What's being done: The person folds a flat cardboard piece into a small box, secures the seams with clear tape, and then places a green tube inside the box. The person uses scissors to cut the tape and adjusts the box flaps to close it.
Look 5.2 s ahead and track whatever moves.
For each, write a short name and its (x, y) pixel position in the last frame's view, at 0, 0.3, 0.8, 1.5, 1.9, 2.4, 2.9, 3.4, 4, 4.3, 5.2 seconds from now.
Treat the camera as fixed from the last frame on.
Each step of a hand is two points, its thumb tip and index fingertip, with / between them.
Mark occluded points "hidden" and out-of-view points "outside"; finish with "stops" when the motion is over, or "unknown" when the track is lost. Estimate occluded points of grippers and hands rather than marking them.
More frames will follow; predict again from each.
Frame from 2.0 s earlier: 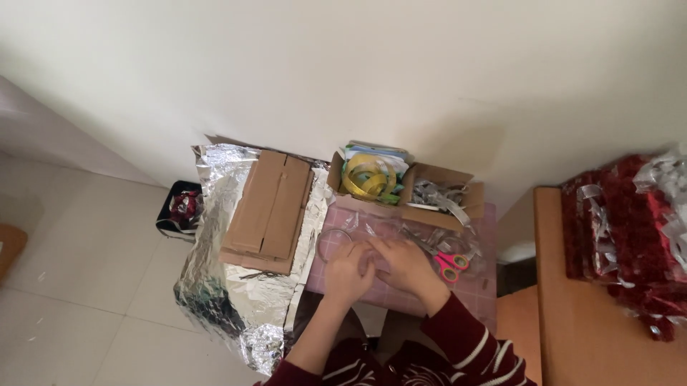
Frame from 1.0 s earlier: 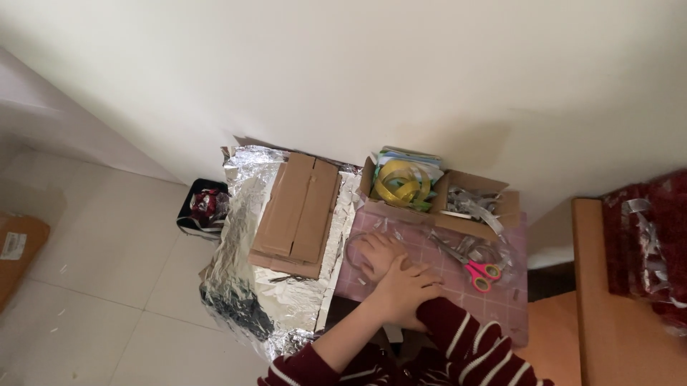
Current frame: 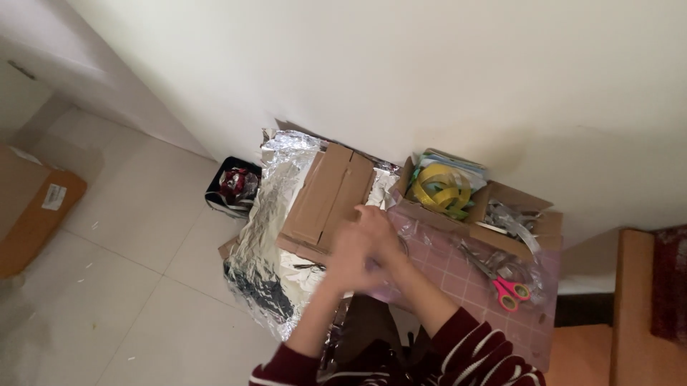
small brown cardboard box: (333, 202) (333, 205) (350, 216) (436, 256) (470, 280) (471, 270) (482, 270) (486, 274) (494, 280) (494, 281) (486, 278)
left hand: (392, 276)/(383, 228) (335, 216)/(305, 197) (353, 242)/(342, 218) (441, 313)/(430, 226) (489, 323)/(494, 247) (489, 310)/(491, 247) (478, 307)/(484, 248) (494, 308)/(491, 252) (501, 317)/(505, 260) (510, 330)/(511, 254) (496, 271)/(499, 253)
right hand: (354, 235)/(355, 210) (346, 227)/(356, 206) (357, 212)/(373, 205) (427, 314)/(453, 244) (462, 315)/(485, 266) (457, 306)/(477, 277) (499, 293)/(532, 239) (504, 290)/(523, 252) (528, 295)/(530, 279) (520, 291)/(534, 281) (515, 288)/(520, 270)

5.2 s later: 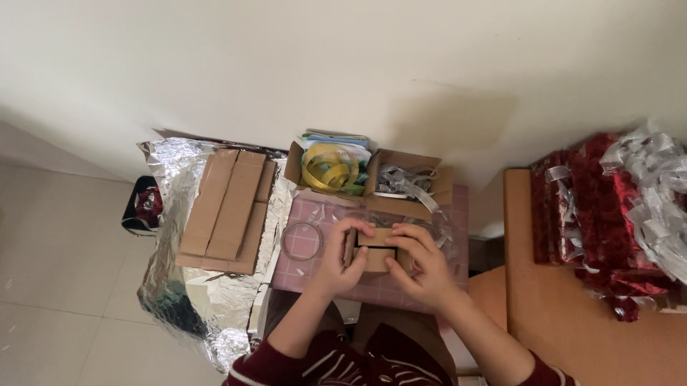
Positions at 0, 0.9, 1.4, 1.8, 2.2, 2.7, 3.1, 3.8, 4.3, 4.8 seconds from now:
small brown cardboard box: (377, 250) (379, 260) (377, 253) (380, 256) (382, 259) (384, 261) (380, 264) (377, 259) (380, 256) (386, 257)
left hand: (367, 246)/(363, 227) (362, 249)/(366, 231) (359, 245)/(357, 231) (371, 254)/(362, 230) (376, 259)/(372, 229) (383, 266)/(377, 234) (380, 262)/(372, 253) (372, 257)/(371, 248) (373, 255)/(373, 231) (369, 248)/(372, 233)
right hand: (386, 258)/(386, 239) (390, 264)/(389, 250) (387, 259)/(392, 253) (395, 255)/(387, 243) (383, 271)/(380, 228) (387, 276)/(385, 226) (386, 280)/(372, 236) (386, 274)/(366, 240) (387, 270)/(376, 233) (405, 247)/(406, 250)

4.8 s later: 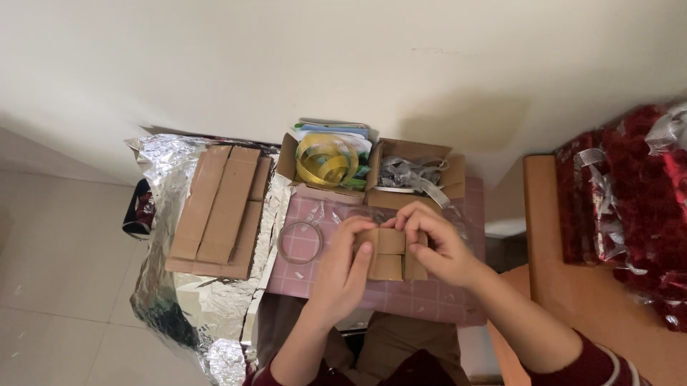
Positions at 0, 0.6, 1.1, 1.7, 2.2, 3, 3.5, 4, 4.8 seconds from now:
left hand: (367, 244)/(371, 227) (350, 232)/(359, 217) (356, 247)/(366, 220) (357, 251)/(371, 223) (365, 291)/(370, 221) (396, 277)/(365, 234) (396, 268)/(366, 242) (390, 264)/(367, 244) (382, 262)/(370, 240)
right hand: (410, 243)/(412, 246) (402, 256)/(408, 236) (411, 229)/(410, 231) (384, 278)/(375, 244) (399, 263)/(404, 281) (404, 274)/(409, 215) (411, 294)/(409, 234) (416, 295)/(398, 256) (418, 290)/(400, 247)

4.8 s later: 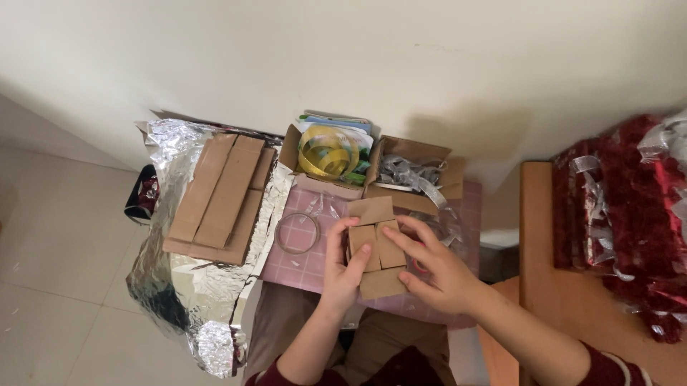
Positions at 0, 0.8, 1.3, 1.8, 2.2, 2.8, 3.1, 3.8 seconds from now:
left hand: (367, 245)/(357, 223) (364, 240)/(364, 226) (353, 245)/(362, 231) (357, 249)/(358, 238) (357, 250)/(356, 241) (363, 244)/(358, 243) (363, 238)/(361, 235) (363, 256)/(365, 251)
right hand: (400, 272)/(385, 231) (392, 257)/(385, 230) (389, 244)/(383, 232) (389, 252)/(377, 230) (373, 281)/(374, 222) (380, 274)/(375, 226) (375, 275)/(382, 233) (391, 254)/(391, 248)

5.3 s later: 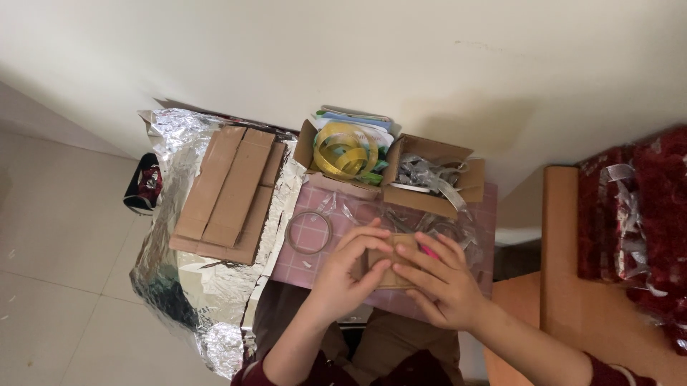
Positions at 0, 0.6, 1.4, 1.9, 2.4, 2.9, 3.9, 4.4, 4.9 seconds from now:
roll of clear tape: (309, 232) (309, 232) (309, 232) (309, 232) (298, 230) (260, 260) (321, 273) (337, 312) (357, 346)
left hand: (386, 264)/(394, 251) (394, 250)/(379, 244) (358, 287)/(367, 256) (290, 273)/(293, 258) (293, 256)/(277, 238) (244, 304)/(254, 220) (350, 326)/(338, 250) (361, 365)/(347, 268) outside/(375, 304)
right hand: (408, 289)/(394, 269) (413, 297)/(405, 269) (418, 336)/(413, 310) (307, 295)/(290, 277) (300, 259)/(296, 251) (282, 293)/(276, 287) (349, 286)/(347, 282) (369, 288)/(370, 290) (432, 319)/(425, 321)

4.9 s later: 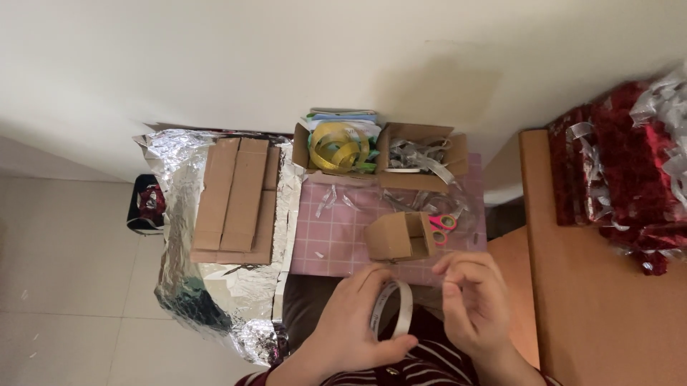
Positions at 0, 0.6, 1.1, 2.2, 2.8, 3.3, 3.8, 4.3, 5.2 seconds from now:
roll of clear tape: (392, 311) (419, 300) (419, 288) hidden (410, 273) (412, 281) (414, 294) (410, 323) (423, 348)
left hand: (414, 339)/(399, 276) (444, 331)/(414, 266) (439, 317)/(409, 254) (404, 260)/(402, 234) (417, 286)/(412, 236) (422, 306)/(409, 247) (441, 329)/(416, 286) (425, 328)/(418, 307) (441, 344)/(408, 268)
right hand: (449, 279)/(443, 282) (445, 241)/(438, 245) (434, 232)/(429, 237) (427, 246)/(423, 249) (456, 272)/(451, 272) (437, 282)/(436, 284) (434, 284)/(434, 286) (434, 290)/(437, 291) (450, 248)/(451, 249)

